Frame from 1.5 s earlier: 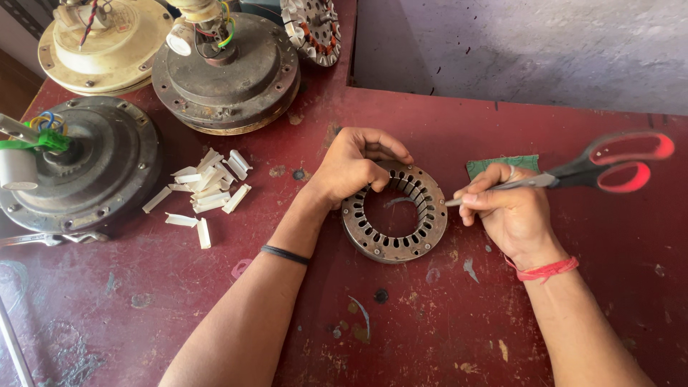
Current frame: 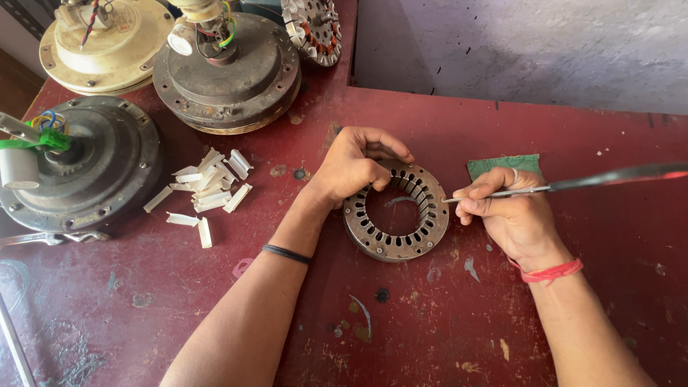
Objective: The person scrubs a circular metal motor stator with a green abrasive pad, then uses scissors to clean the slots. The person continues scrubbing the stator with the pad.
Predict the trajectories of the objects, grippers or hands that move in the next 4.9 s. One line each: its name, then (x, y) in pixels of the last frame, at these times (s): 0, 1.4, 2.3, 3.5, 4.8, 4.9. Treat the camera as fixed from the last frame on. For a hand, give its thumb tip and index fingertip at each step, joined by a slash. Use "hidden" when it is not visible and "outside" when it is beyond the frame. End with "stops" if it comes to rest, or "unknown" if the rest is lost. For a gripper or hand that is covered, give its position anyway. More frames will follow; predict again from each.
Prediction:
red and black scissors: (570, 184) (567, 192) (567, 182) (572, 186) (573, 220) (565, 227)
right hand: (469, 202)/(480, 198) (464, 196)/(470, 194) (470, 186)/(477, 186) (467, 189)/(470, 195) (459, 196)/(458, 199) (456, 195)/(459, 196)

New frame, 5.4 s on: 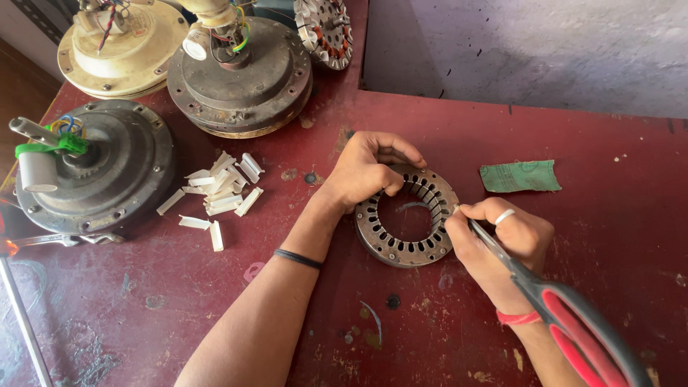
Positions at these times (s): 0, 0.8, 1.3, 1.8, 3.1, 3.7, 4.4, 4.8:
red and black scissors: (529, 284) (535, 279) (610, 246) (623, 172) (576, 194) stops
green abrasive pad: (519, 177) (519, 177) (519, 177) (519, 177) (465, 193) (468, 241) (465, 215) (460, 206)
right hand: (455, 205)/(463, 210) (454, 205)/(457, 209) (515, 188)/(511, 190) (604, 196)/(618, 183) (412, 235)/(453, 195) (394, 265)/(449, 219) (395, 247)/(442, 195) (427, 209)/(435, 202)

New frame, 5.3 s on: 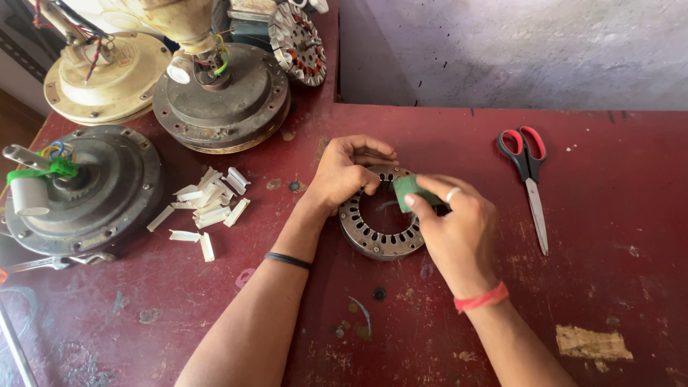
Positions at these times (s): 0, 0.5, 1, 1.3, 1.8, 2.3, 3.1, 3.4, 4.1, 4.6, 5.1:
green abrasive pad: (417, 192) (416, 178) (428, 199) (428, 190) (429, 192) (415, 177) (406, 174) (417, 189) (430, 188) (432, 185) (416, 172)
right hand: (410, 197)/(419, 179) (414, 188)/(425, 181) (419, 188)/(424, 180) (424, 187)/(429, 185) (418, 186)/(424, 184) (418, 189)/(421, 186) (409, 181)/(410, 182) (412, 186)/(415, 183) (408, 189)/(417, 183) (414, 188)/(434, 175) (408, 182)/(426, 175)

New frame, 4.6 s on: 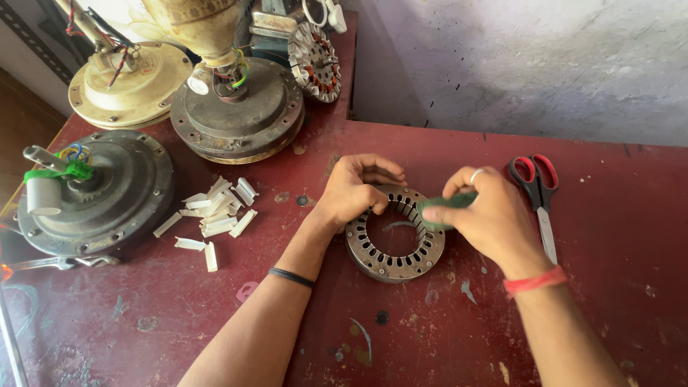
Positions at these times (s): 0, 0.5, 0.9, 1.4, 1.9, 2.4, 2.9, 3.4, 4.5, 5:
green abrasive pad: (444, 207) (428, 194) (423, 191) (439, 204) (429, 196) (417, 186) (441, 194) (416, 185) (415, 185) (420, 188)
right hand: (425, 210)/(447, 198) (419, 203)/(438, 197) (416, 200)/(436, 199) (417, 212)/(436, 206) (408, 201)/(425, 190) (410, 198)/(434, 175) (412, 212)/(435, 175) (404, 194)/(428, 156) (402, 197)/(431, 151) (406, 205)/(432, 159)

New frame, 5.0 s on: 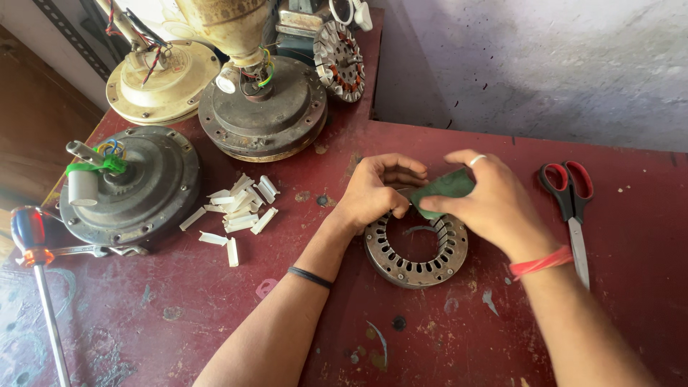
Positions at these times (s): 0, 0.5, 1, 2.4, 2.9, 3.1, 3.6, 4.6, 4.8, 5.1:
circular metal motor stator: (416, 239) (415, 238) (415, 240) (415, 239) (415, 239) (415, 240) (414, 237) (429, 253) (433, 257) (438, 250)
green abrasive pad: (442, 191) (452, 196) (451, 195) (442, 196) (460, 215) (458, 206) (497, 218) (503, 188) stops
left hand: (399, 207)/(423, 173) (399, 208)/(422, 174) (401, 207)/(422, 174) (401, 208)/(422, 174) (401, 207)/(421, 174) (402, 207)/(422, 173) (399, 206)/(420, 175) (405, 223)/(431, 179) (411, 224)/(437, 181) (419, 216)/(434, 172)
right hand: (426, 208)/(456, 162) (431, 216)/(455, 176) (429, 209)/(453, 178) (428, 198)/(457, 196) (436, 203)/(457, 196) (440, 198)/(448, 193) (461, 203)/(470, 192) (511, 144)/(519, 164) (525, 146)/(530, 163) (534, 162)/(542, 178)

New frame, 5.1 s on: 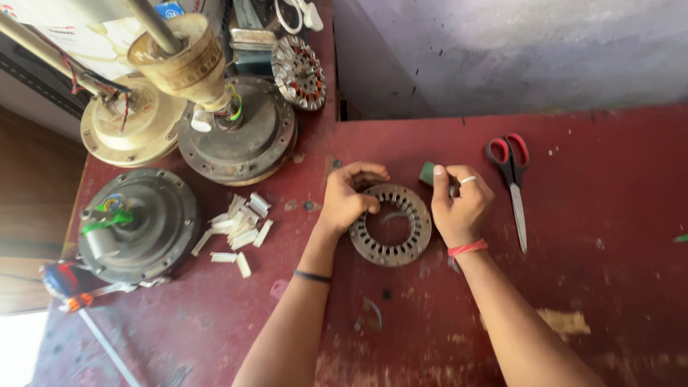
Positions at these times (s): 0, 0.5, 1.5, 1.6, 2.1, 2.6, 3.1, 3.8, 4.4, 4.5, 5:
circular metal motor stator: (389, 225) (392, 215) (386, 222) (386, 221) (404, 221) (391, 211) (397, 200) (406, 201) stops
green abrasive pad: (432, 175) (432, 175) (432, 175) (432, 175) (432, 175) (432, 175) (432, 175) (448, 232) (406, 219) (402, 213) (401, 223)
left hand: (375, 203)/(383, 171) (377, 195)/(386, 164) (408, 265)/(398, 240) (409, 262)/(399, 236) (382, 192)/(400, 201) (381, 188)/(378, 189) (413, 206)/(397, 183) (436, 183)/(426, 173) stops
right hand: (441, 162)/(447, 171) (449, 164)/(451, 178) (443, 179)/(443, 193) (445, 178)/(444, 193) (448, 176)/(438, 191) (405, 190)/(423, 190) (440, 191)/(440, 192) (448, 252)/(457, 244) (388, 250)/(400, 213) (388, 248)/(398, 219) (403, 252)/(399, 201)

